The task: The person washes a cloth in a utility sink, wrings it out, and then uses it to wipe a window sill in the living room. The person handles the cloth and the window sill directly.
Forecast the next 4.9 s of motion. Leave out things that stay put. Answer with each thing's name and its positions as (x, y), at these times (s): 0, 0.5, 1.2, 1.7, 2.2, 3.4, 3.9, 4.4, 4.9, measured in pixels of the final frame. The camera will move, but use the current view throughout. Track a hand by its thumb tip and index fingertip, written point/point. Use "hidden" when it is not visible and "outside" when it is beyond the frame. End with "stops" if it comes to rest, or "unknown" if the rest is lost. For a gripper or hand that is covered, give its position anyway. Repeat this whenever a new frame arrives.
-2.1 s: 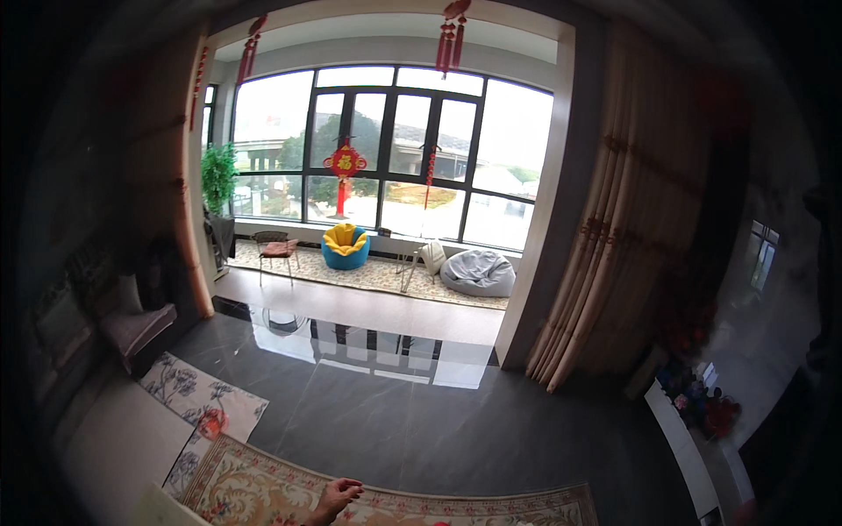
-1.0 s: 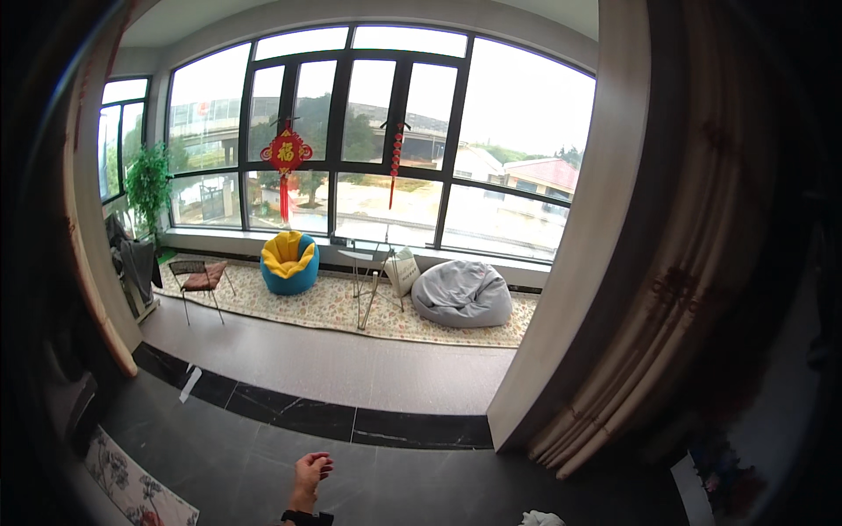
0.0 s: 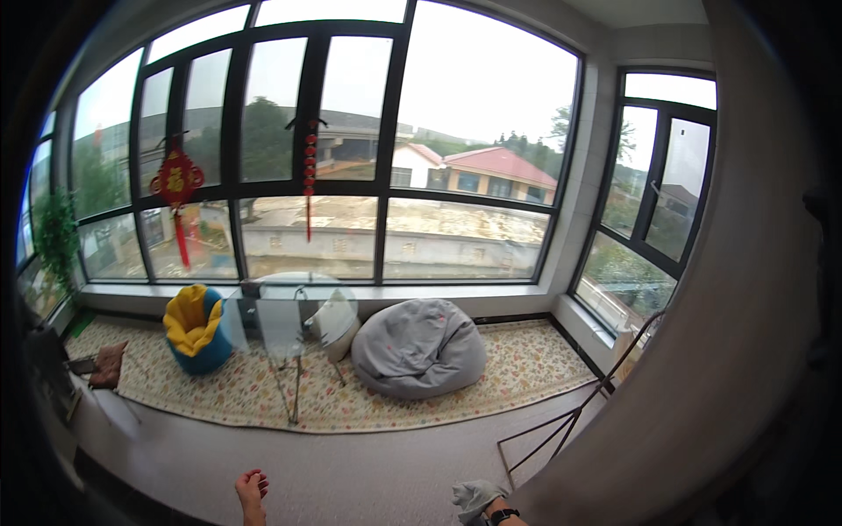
light gray cloth: (475, 498) (494, 422) (538, 364) (573, 345) (597, 313) (637, 257) (662, 285) (688, 299) (676, 289)
left hand: (257, 475)/(260, 473) (389, 360)/(392, 362) (429, 298)/(431, 299) (497, 283)/(498, 284) (514, 278)/(514, 279) (534, 270)/(533, 271) (571, 266)/(571, 268) (580, 271)/(580, 272) (589, 274)/(590, 275)
right hand: (457, 509)/(452, 492) (484, 430)/(481, 427) (525, 361)/(527, 362) (557, 339)/(559, 342) (586, 308)/(588, 309) (630, 256)/(634, 253) (658, 286)/(661, 282) (686, 295)/(694, 298) (680, 286)/(684, 287)

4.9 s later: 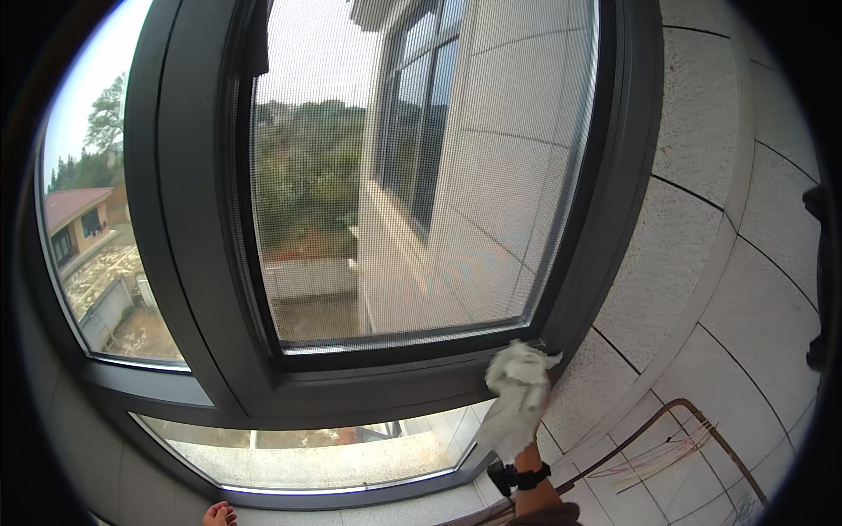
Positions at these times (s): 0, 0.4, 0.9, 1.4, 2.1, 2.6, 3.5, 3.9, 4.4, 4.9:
light gray cloth: (517, 388) (557, 381) (467, 385) (227, 414) (127, 374) (124, 387) hidden hidden hidden hidden
left hand: (221, 508)/(222, 504) (215, 514)/(215, 508) (212, 518)/(215, 515) outside unknown
right hand: (535, 374)/(535, 360) (552, 366)/(559, 355) (453, 374)/(475, 361) (218, 420)/(212, 395) (112, 387)/(102, 353) (120, 403)/(110, 395) unknown

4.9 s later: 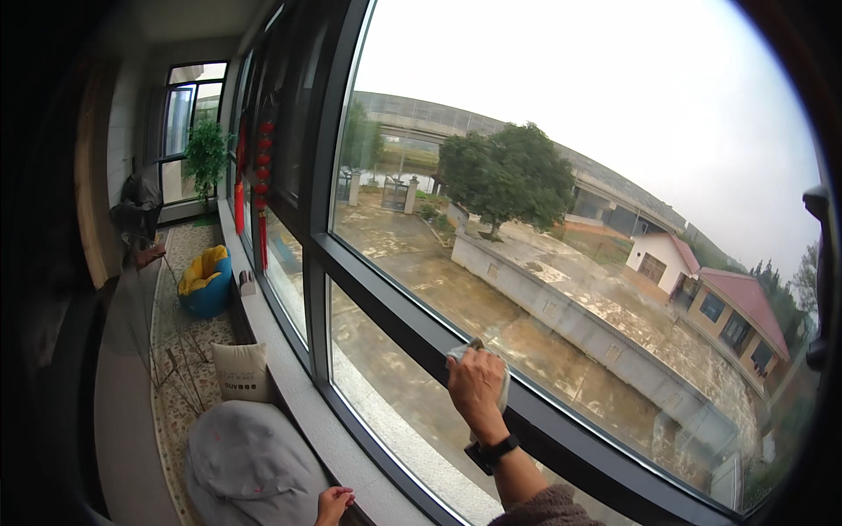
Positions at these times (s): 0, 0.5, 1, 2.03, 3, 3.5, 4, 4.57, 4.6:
light gray cloth: (475, 366) (396, 307) (566, 432) (695, 503) (388, 290) (334, 250) (338, 261) outside outside
left hand: (345, 494)/(349, 492) (291, 488)/(293, 487) (354, 492)/(358, 489) (394, 514)/(398, 511) (249, 470)/(252, 469) (239, 485)/(243, 486) (244, 491)/(247, 490) (312, 521)/(316, 520) (318, 522)/(322, 521)
right hand: (449, 360)/(469, 360) (383, 315)/(397, 300) (560, 444)/(568, 429) (697, 500)/(698, 506) (365, 277)/(381, 281) (313, 253)/(327, 242) (330, 267)/(329, 262) outside outside

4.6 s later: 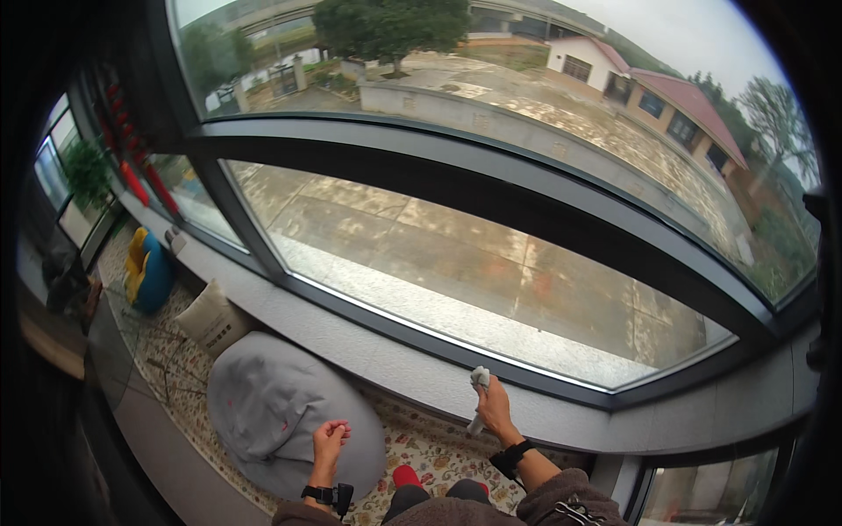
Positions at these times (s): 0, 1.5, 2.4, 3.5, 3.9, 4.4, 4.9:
light gray cloth: (480, 387) (600, 427) (404, 361) (588, 415) (588, 400) (456, 352) (358, 312)
left hand: (343, 427)/(346, 424) (428, 406)/(423, 382) (400, 398)/(390, 381) (389, 390)/(376, 378) (395, 392)/(384, 380) (397, 391)/(388, 378) (342, 346)/(322, 345)
right hand: (478, 387)/(482, 379) (583, 432)/(596, 426) (418, 379)/(408, 367) (598, 415)/(601, 411) (574, 394)/(582, 391) (439, 361)/(445, 346) (350, 325)/(349, 310)

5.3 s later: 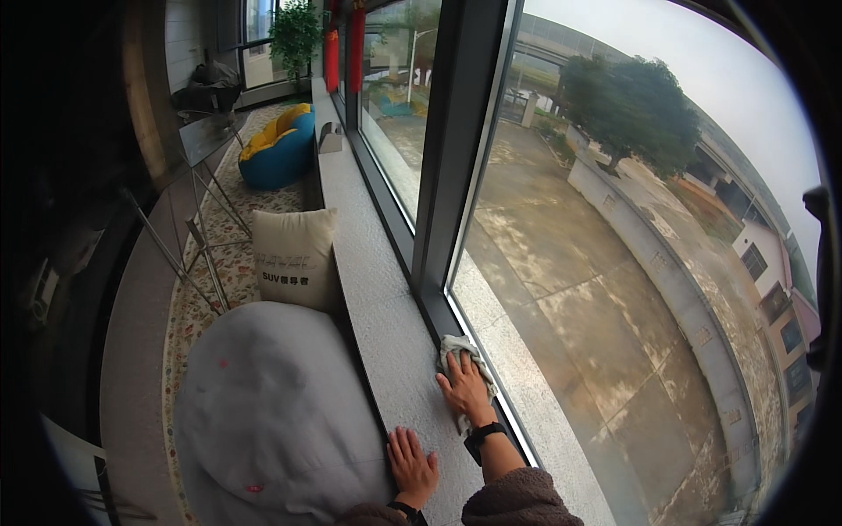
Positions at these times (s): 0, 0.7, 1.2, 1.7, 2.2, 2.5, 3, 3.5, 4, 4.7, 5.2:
light gray cloth: (466, 368) (497, 475) (456, 424) (452, 509) outside (484, 503) (465, 445) (415, 393) (479, 514) (505, 518) (461, 521)
gray bean bag: (279, 414) (279, 414) (279, 414) (282, 426) (278, 435) (258, 434) (243, 430) (250, 414) (250, 412) (243, 409) (232, 413)
left hand: (434, 454)/(409, 431) (432, 452)/(409, 428) (357, 467)/(328, 419) (304, 464)/(285, 439) (194, 492)/(180, 483) (152, 500)/(133, 496) (150, 494)/(131, 487) (192, 421)/(168, 381) (317, 447)/(297, 403) (210, 406)/(200, 392) (204, 426)/(193, 411)
right hand: (438, 376)/(452, 353) (469, 505)/(473, 483) (425, 438)/(435, 414) outside/(433, 523) outside (460, 523)/(462, 502) (431, 457)/(441, 435) (383, 410)/(387, 390) outside/(462, 514) outside/(494, 512) outside/(435, 515)

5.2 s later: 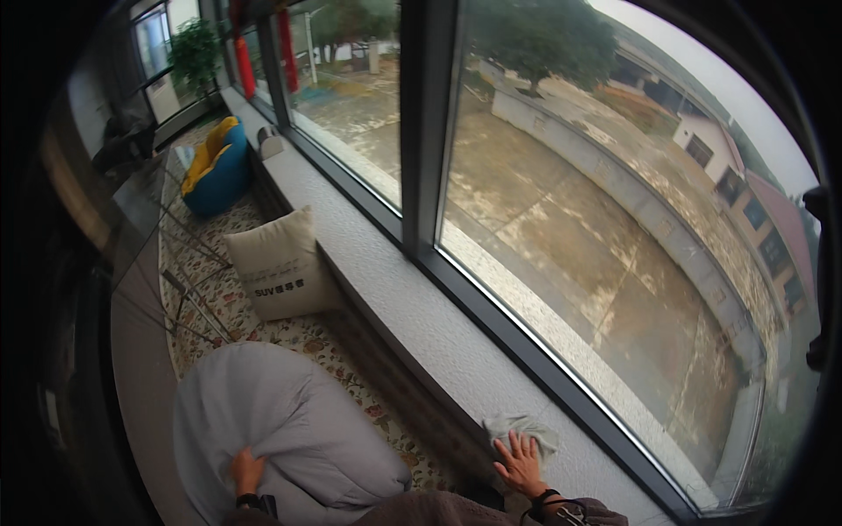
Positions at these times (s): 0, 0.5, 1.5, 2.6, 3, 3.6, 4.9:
light gray cloth: (521, 438) (463, 354) (399, 278) (392, 269) (404, 297) (403, 302) (404, 295)
gray bean bag: (283, 434) (264, 420) (246, 444) (224, 463) (193, 438) stops
beige printed cushion: (282, 267) (282, 267) (282, 267) (282, 267) (282, 267) (284, 277) (238, 478)
left hand: (266, 458)/(249, 451) (292, 454)/(279, 451) (223, 507)/(219, 507) outside (264, 307)/(259, 291) (300, 261)/(296, 232) outside
right hand: (495, 465)/(498, 441) (438, 368)/(443, 347) (381, 295)/(379, 276) (374, 292)/(376, 271) (386, 326)/(387, 304) (384, 332)/(387, 308) (389, 326)/(386, 304)

